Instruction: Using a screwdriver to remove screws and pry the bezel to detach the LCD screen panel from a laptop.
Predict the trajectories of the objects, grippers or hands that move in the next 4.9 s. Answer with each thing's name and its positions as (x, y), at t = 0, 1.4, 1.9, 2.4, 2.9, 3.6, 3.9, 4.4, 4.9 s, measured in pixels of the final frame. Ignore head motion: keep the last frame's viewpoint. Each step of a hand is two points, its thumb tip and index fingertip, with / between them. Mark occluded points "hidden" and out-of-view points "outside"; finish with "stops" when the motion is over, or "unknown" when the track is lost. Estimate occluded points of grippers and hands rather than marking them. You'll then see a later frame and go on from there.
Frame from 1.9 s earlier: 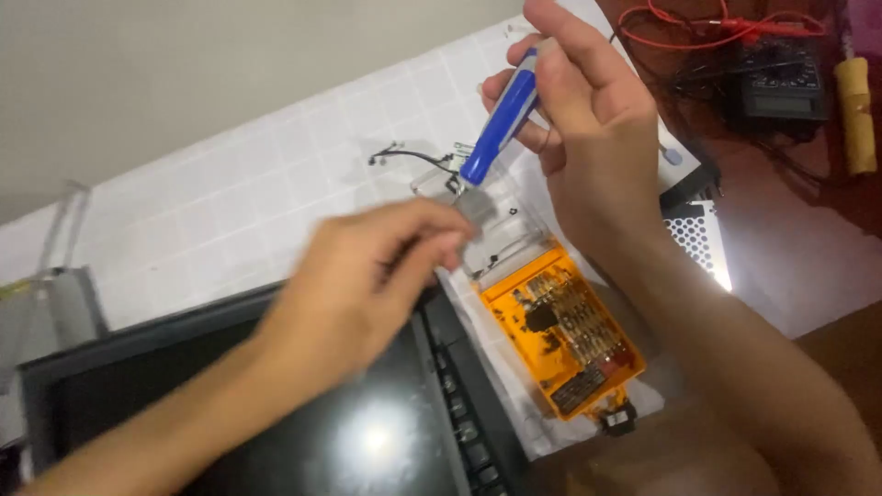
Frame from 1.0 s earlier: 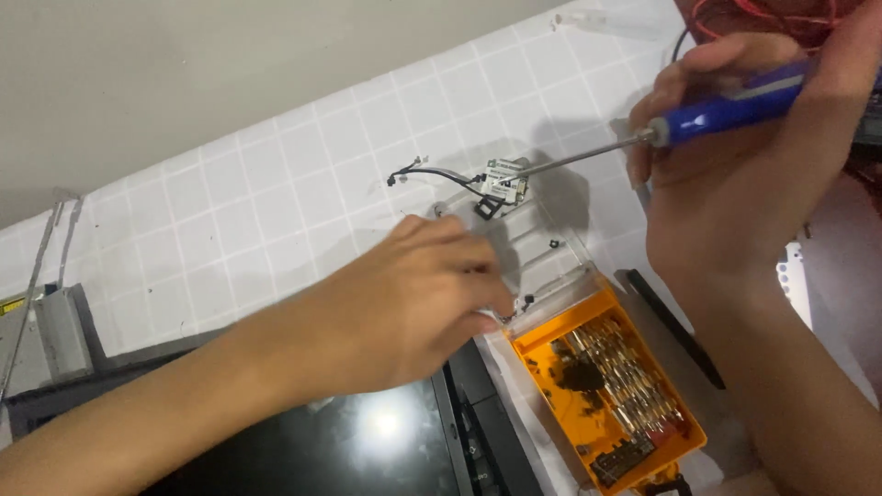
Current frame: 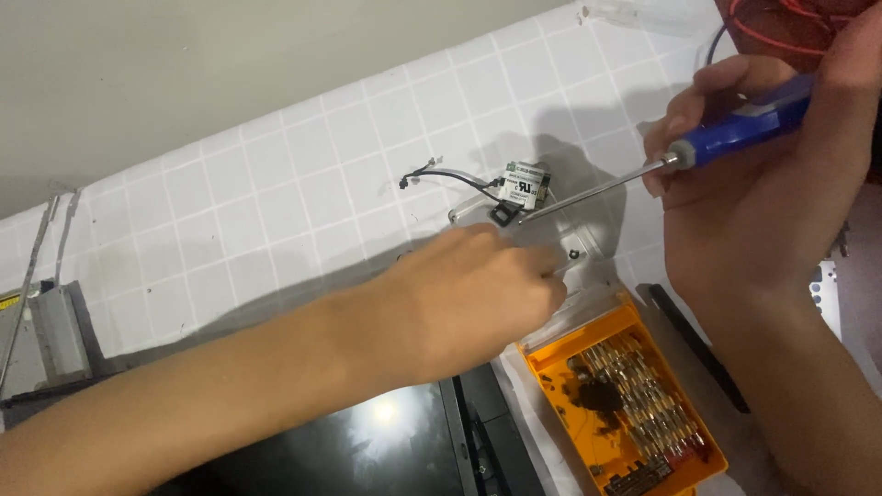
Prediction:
blue and grey screwdriver: (714, 142) (727, 142) (784, 139) (482, 338) (294, 344) (75, 427) (39, 431) (19, 444) outside
black laptop LCD screen with bezel: (303, 441) (303, 441) (303, 441) (303, 441) (306, 482) outside outside outside outside
left hand: (476, 289)/(498, 313) (506, 282)/(512, 315) (105, 379)/(103, 369) outside outside outside outside outside outside
right hand: (868, 48)/(710, 88) outside/(738, 91) (765, 162)/(767, 103) (430, 364)/(413, 337) (284, 392)/(292, 370) (72, 459)/(46, 442) (23, 455)/(23, 456) outside/(11, 458) outside

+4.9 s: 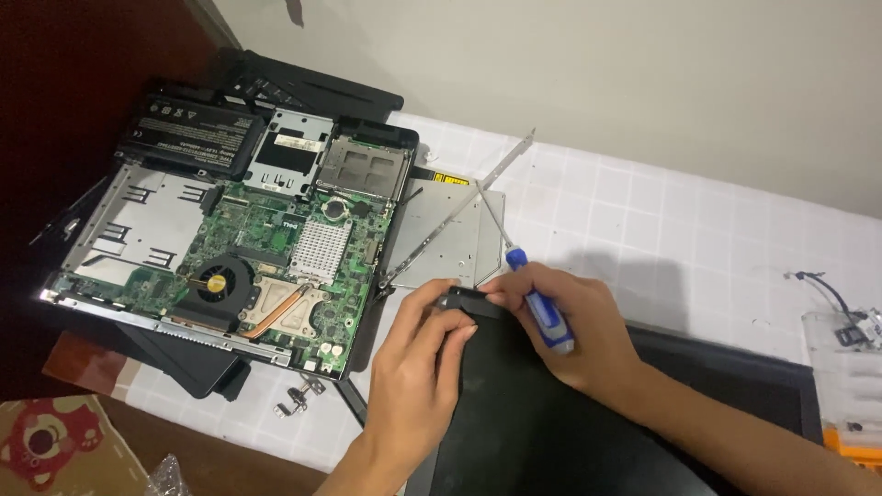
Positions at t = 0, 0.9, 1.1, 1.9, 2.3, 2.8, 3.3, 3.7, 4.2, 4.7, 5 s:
blue and grey screwdriver: (539, 303) (541, 303) (600, 305) (549, 321) (542, 321) (544, 326) (546, 333) (545, 331) (545, 330) (451, 345) (294, 352)
tiny black screw: hidden hidden hidden (453, 286) (452, 288) (456, 303) (453, 302) (450, 303) (448, 305) stops
left hand: (462, 328)/(470, 324) (457, 323)/(466, 322) (452, 324)/(456, 325) (445, 292)/(450, 281) (449, 294)/(450, 281) (459, 316)/(446, 309) (447, 309)/(447, 303) (437, 308)/(445, 301) (439, 308)/(445, 303) (427, 349)/(454, 320) (277, 375)/(290, 328)
right hand: (499, 301)/(517, 312) (507, 306)/(520, 305) (544, 320)/(575, 311) (518, 331)/(504, 297) (510, 330)/(497, 299) (515, 346)/(500, 315) (514, 349)/(499, 315) (513, 349)/(500, 314) (513, 350)/(501, 313) (475, 333)/(443, 291) (466, 315)/(454, 280)

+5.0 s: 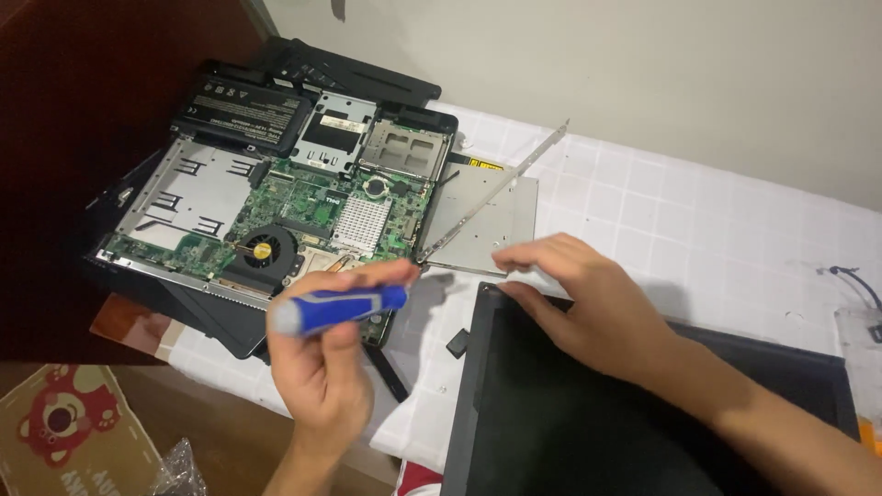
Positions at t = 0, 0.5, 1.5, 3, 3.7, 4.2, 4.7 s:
blue and grey screwdriver: (358, 304) (382, 301) (399, 289) (414, 239) (440, 249) (458, 242) (499, 220)
left hand: (345, 323)/(353, 283) (368, 313)/(375, 283) (392, 301)/(401, 270) (408, 245)/(424, 220) (438, 257)/(454, 227) (460, 253)/(479, 221) (487, 231)/(515, 171)
right hand: (508, 292)/(496, 258) (508, 302)/(489, 278) (508, 299)/(489, 277) (506, 312)/(494, 293) (509, 314)/(493, 293) (508, 312)/(492, 292) (492, 275)/(481, 282)

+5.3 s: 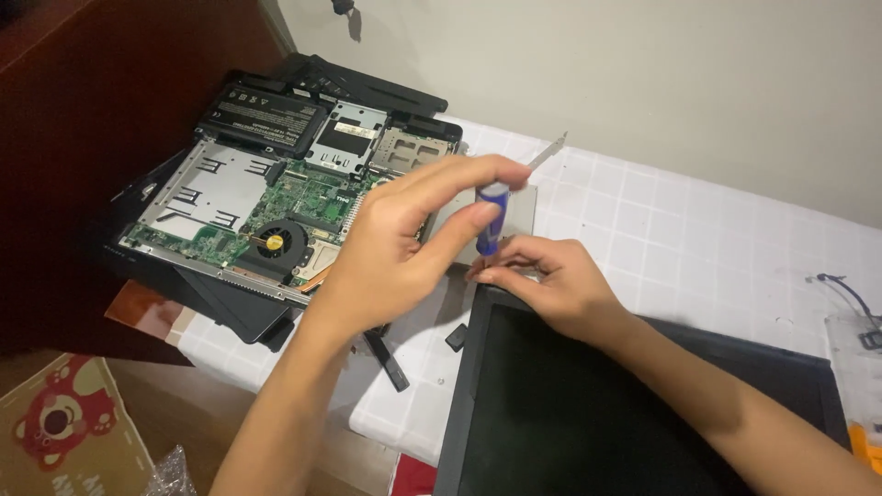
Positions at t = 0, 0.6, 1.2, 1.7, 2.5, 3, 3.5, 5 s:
blue and grey screwdriver: (491, 223) (492, 222) (498, 226) (498, 211) (508, 230) (515, 227) (519, 235) (516, 208)
left hand: (497, 212)/(522, 177) (486, 191)/(519, 174) (511, 202)/(533, 173) (511, 209)/(531, 179) (511, 212)/(551, 186) (508, 206)/(559, 172) (511, 215)/(564, 193) (530, 217)/(552, 177)
right hand: (483, 275)/(477, 273) (486, 273)/(476, 277) (485, 273)/(487, 271) (483, 274)/(478, 271) (485, 271)/(493, 277) (487, 269)/(484, 261) (505, 265)/(505, 252) (492, 249)/(509, 212)

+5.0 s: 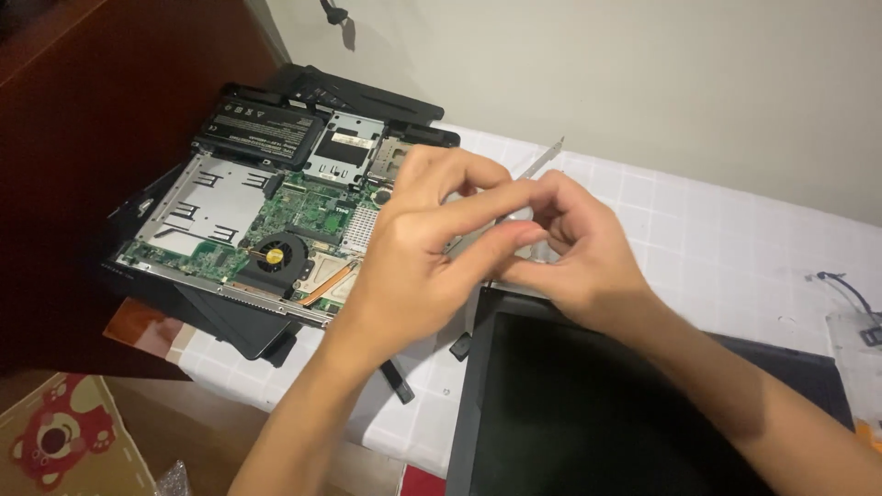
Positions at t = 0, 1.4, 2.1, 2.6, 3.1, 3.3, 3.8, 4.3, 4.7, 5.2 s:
blue and grey screwdriver: (515, 220) (557, 220) (612, 241) (618, 240) (619, 240) (621, 237) (643, 239) (619, 252) (541, 284) (546, 287)
black laptop LCD screen with bezel: (648, 420) (648, 420) (648, 420) (648, 420) (648, 420) (648, 420) (648, 420) (648, 420) (630, 407) (625, 410)
left hand: (530, 231)/(551, 190) (469, 248)/(479, 228) (476, 313)/(480, 300) (448, 315)/(483, 291) (431, 312)/(479, 294) (435, 312)/(483, 286) (461, 303)/(474, 301) (463, 292)/(471, 288) (461, 300)/(473, 303) (479, 331)/(488, 335)
right hand: (491, 260)/(507, 223) (523, 260)/(534, 224) (625, 223)/(617, 233) (631, 219)/(620, 228) (632, 216)/(623, 225) (636, 214)/(628, 222) (659, 223)/(653, 227) (626, 250)/(630, 232) (513, 335)/(532, 297) (510, 318)/(518, 309)

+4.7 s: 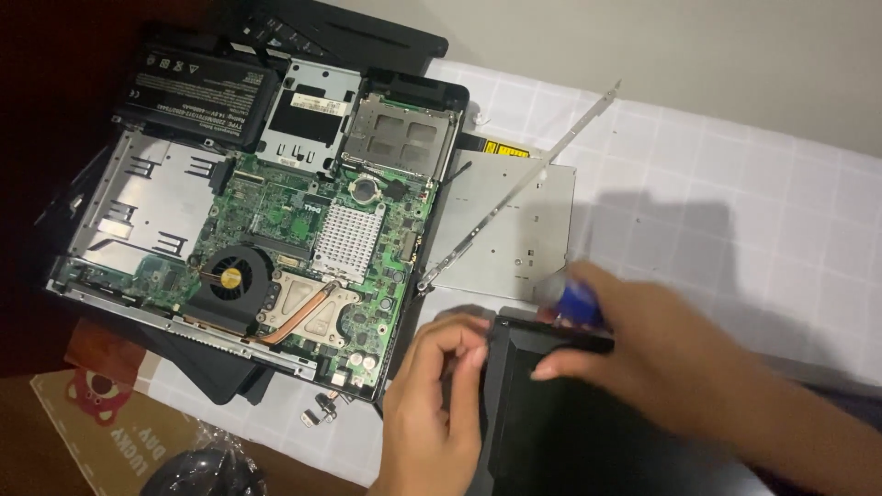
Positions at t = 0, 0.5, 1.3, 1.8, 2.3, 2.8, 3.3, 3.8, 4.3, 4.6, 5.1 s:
blue and grey screwdriver: (576, 303) (583, 307) (565, 364) (562, 331) (514, 331) (502, 347) (530, 314) (536, 284) (549, 282) (576, 294) (583, 404)
black laptop LCD screen with bezel: (675, 434) (672, 445) (673, 443) (669, 444) (674, 448) (669, 454) (669, 444) (668, 435) (668, 435) (668, 435) (683, 453)
tiny black screw: hidden (508, 389) (511, 382) (514, 372) (516, 373) hidden hidden hidden hidden hidden hidden
left hand: (466, 352)/(483, 351) (491, 390)/(504, 395) (492, 376)/(507, 385) (496, 369)/(508, 379) (497, 375)/(510, 384) (493, 375)/(507, 380) (495, 408)/(512, 416) (498, 392)/(516, 419) (513, 428)/(519, 463) (529, 444)/(534, 426) (516, 455)/(476, 396)
right hand: (536, 374)/(564, 316) (533, 348)/(544, 332) (567, 363)/(539, 343) (541, 337)/(538, 330) (525, 340)/(512, 317) (498, 353)/(507, 332) (521, 337)/(541, 336) (509, 321)/(553, 329) (511, 321)/(538, 331) (529, 338)/(553, 334) (588, 392)/(591, 383)

